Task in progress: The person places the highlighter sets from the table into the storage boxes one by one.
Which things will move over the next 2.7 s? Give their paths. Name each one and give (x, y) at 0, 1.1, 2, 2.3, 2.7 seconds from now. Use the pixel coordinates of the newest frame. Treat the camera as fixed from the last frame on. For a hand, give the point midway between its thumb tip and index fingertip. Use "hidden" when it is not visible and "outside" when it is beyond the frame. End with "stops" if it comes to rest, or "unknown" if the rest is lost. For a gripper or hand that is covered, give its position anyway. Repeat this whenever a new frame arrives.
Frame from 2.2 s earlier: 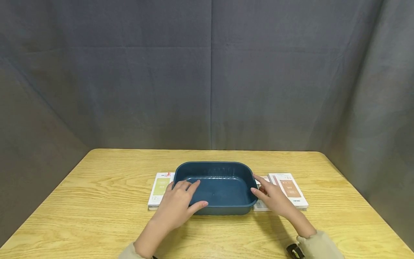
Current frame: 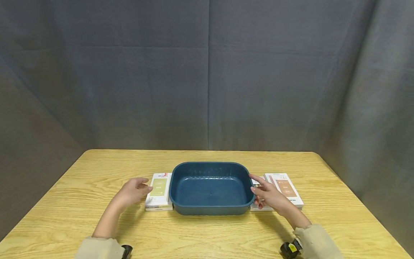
left hand: (155, 181) (157, 191) (156, 187) (155, 184) (155, 179)

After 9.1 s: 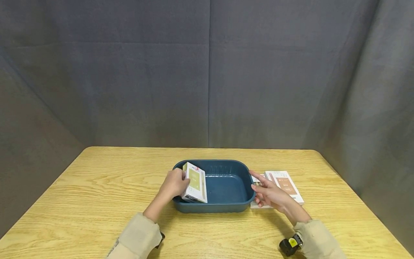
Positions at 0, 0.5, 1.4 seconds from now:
left hand: (190, 179) (190, 180) (183, 170)

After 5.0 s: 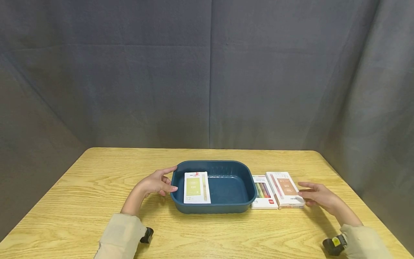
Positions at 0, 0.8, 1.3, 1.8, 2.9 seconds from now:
white highlighter box with orange-brown label: (285, 189) (285, 189) (285, 187) (285, 186) (287, 177)

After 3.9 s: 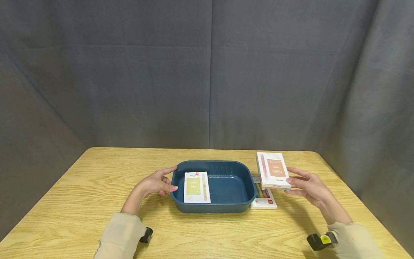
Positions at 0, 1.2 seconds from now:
white highlighter box with orange-brown label: (273, 170) (252, 174)
right hand: (283, 172) (263, 174)

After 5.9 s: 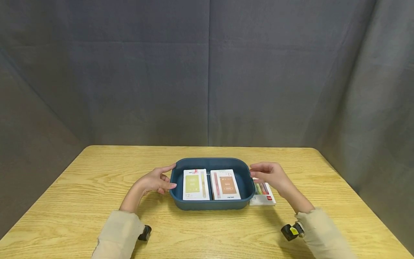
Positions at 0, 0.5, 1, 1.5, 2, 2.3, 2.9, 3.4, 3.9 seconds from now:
white window box of multicolored highlighters: (261, 190) (261, 190) (261, 190) (261, 190) (261, 190) (261, 189) (262, 186) (262, 187) (265, 181)
right hand: (250, 168) (262, 171) (265, 176) (266, 180) (267, 181) (266, 181) (266, 179) (267, 178) (271, 172)

